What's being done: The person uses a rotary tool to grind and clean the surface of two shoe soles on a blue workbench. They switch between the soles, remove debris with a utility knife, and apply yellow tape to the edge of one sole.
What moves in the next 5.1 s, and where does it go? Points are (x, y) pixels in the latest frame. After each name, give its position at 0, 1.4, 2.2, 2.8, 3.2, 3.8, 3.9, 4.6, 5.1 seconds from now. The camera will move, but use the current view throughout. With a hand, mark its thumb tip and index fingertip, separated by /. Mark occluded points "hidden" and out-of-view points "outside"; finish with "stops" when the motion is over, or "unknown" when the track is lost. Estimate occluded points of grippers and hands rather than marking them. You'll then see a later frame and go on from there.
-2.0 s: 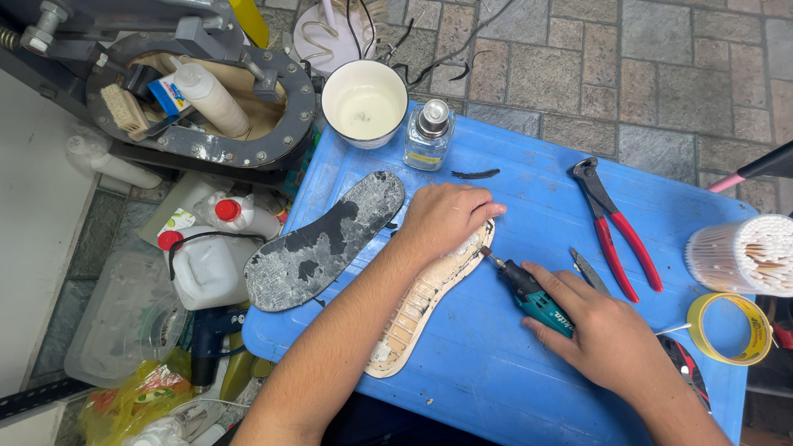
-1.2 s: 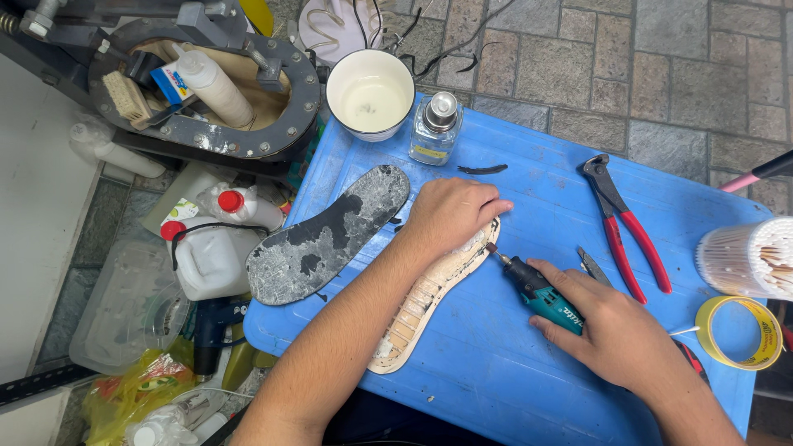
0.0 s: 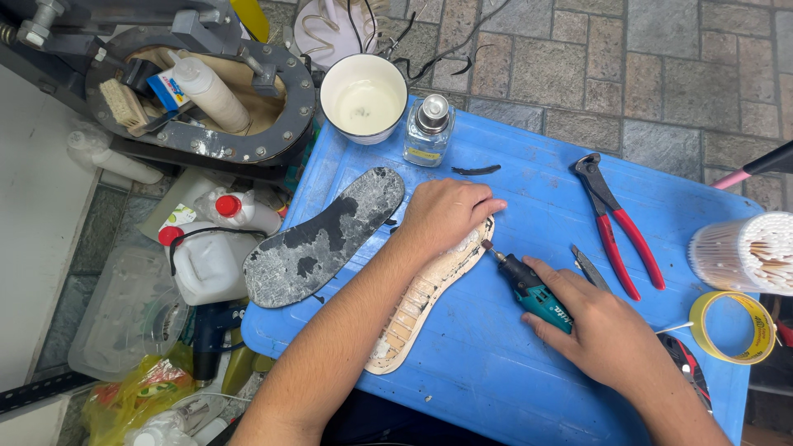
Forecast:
left hand: (506, 207)/(479, 211) (509, 198)/(484, 206) (510, 198)/(483, 206) (509, 198)/(483, 206) (508, 199)/(482, 209) (508, 202)/(492, 185) (508, 201)/(491, 185) (503, 191)/(482, 180) (502, 189)/(478, 181)

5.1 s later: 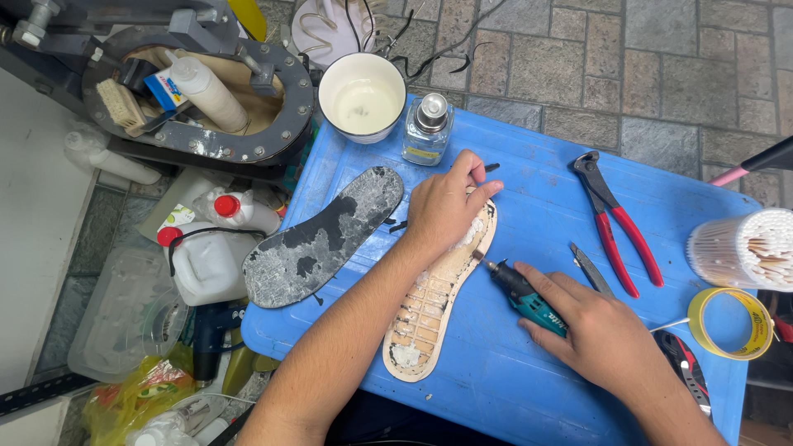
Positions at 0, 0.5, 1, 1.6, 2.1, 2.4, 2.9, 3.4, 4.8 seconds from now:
beige shoe sole: (436, 285) (443, 287) (447, 286) (447, 286) (447, 285) (443, 289) (445, 286) (445, 286) (457, 273)
teal and black rotary tool: (543, 313) (550, 314) (551, 311) (550, 313) (549, 316) (580, 308) (590, 258) (587, 257) (585, 314)
left hand: (500, 186)/(477, 178) (500, 184)/(477, 176) (499, 183)/(478, 179) (497, 181)/(475, 174) (497, 182)/(477, 174) (496, 192)/(480, 186) (562, 360)/(539, 303) (569, 332)/(533, 306) (491, 186)/(482, 176)
right hand: (520, 328)/(514, 260) (526, 331)/(525, 261) (527, 329)/(524, 261) (525, 330)/(522, 263) (524, 333)/(519, 264) (558, 314)/(564, 246) (617, 237)/(593, 214) (609, 240)/(594, 214) (557, 333)/(558, 260)

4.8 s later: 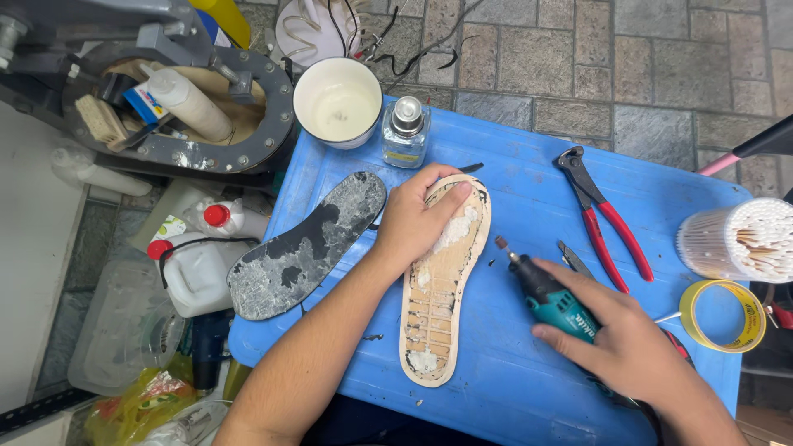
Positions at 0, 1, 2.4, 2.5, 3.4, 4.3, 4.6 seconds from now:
teal and black rotary tool: (567, 316) (548, 321) (540, 331) (542, 326) (536, 352) (534, 354) (532, 358)
right hand: (540, 336)/(539, 261) (517, 341)/(512, 266) (511, 353)/(503, 278) (513, 352)/(503, 276) (512, 376)/(488, 304) (516, 377)/(485, 305) (514, 380)/(482, 309)

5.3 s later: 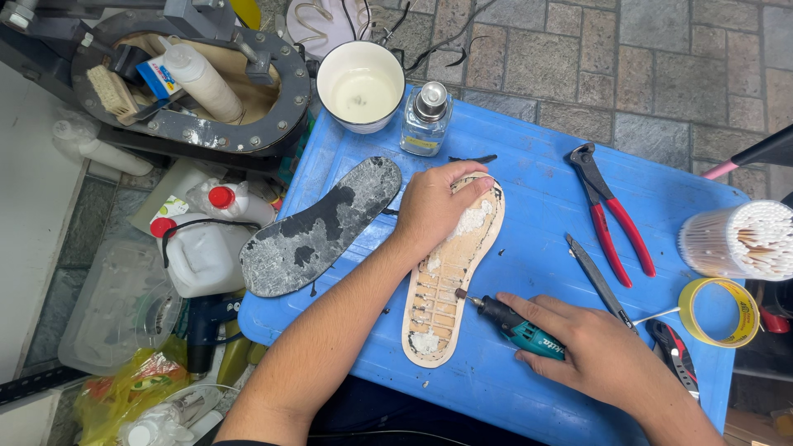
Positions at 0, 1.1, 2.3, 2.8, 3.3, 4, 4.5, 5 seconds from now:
beige shoe sole: (447, 268) (445, 267) (415, 275) (421, 278) stops
teal and black rotary tool: (540, 341) (542, 336) (595, 325) (582, 333) (575, 338) (574, 338) (571, 341) (569, 342)
left hand: (492, 185)/(485, 173) (491, 184)/(486, 173) (502, 241)/(509, 246) (523, 244)/(506, 240) (528, 243)/(526, 220) (524, 242)/(515, 228) stops
right hand: (519, 361)/(493, 294) (520, 356)/(502, 285) (569, 345)/(568, 275) (552, 348)/(552, 278) (545, 351)/(547, 282) stops

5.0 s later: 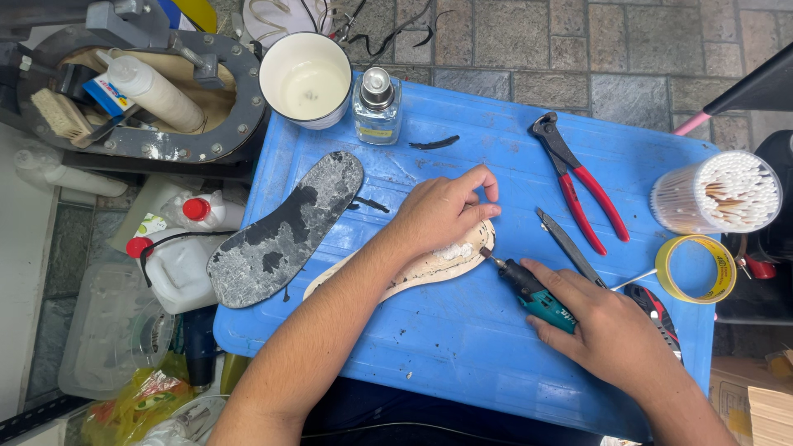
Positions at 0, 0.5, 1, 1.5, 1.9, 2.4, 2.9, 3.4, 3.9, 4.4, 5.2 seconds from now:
beige shoe sole: (403, 265) (403, 265) (403, 265) (403, 265) (407, 270) (409, 273) (407, 272) (406, 271) (407, 272) (414, 259) (425, 269)
teal and black rotary tool: (553, 311) (553, 314) (552, 310) (547, 317) (575, 307) (576, 306) (573, 306) (571, 309) (572, 312) (585, 318) (593, 291)
left hand: (500, 212)/(488, 199) (499, 212)/(487, 200) (500, 211)/(487, 202) (500, 211)/(487, 202) (508, 227)/(498, 217) (509, 228)/(498, 229) (507, 227)/(498, 228) (508, 227)/(497, 228) (505, 226)/(498, 227) (491, 223)/(494, 209) (359, 295)/(336, 280)
right hand: (527, 326)/(523, 257) (528, 327)/(522, 259) (528, 326)/(524, 255) (524, 329)/(518, 261) (546, 325)/(544, 255) (544, 326)/(537, 256) (543, 328)/(537, 257) (543, 330)/(534, 259) (543, 333)/(532, 261) (571, 351)/(552, 278) (570, 313)/(570, 247)

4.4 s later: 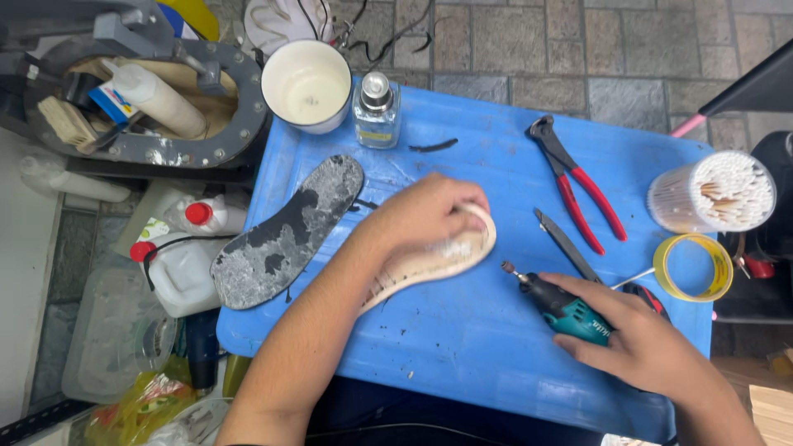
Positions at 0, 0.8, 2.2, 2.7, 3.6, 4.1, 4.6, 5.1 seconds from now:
beige shoe sole: (409, 263) (421, 272) (442, 234) stops
teal and black rotary tool: (579, 320) (586, 292) (541, 310) (534, 311) stops
left hand: (485, 226)/(487, 212) (355, 299)/(332, 284) (465, 175)/(452, 163) (458, 167)/(445, 162) (470, 180)/(463, 143) (466, 178)/(458, 142) stops
right hand: (566, 352)/(546, 280) (564, 314)/(563, 249) (519, 329)/(505, 256) (514, 330)/(496, 259) (515, 332)/(496, 262) (516, 334)/(494, 266) stops

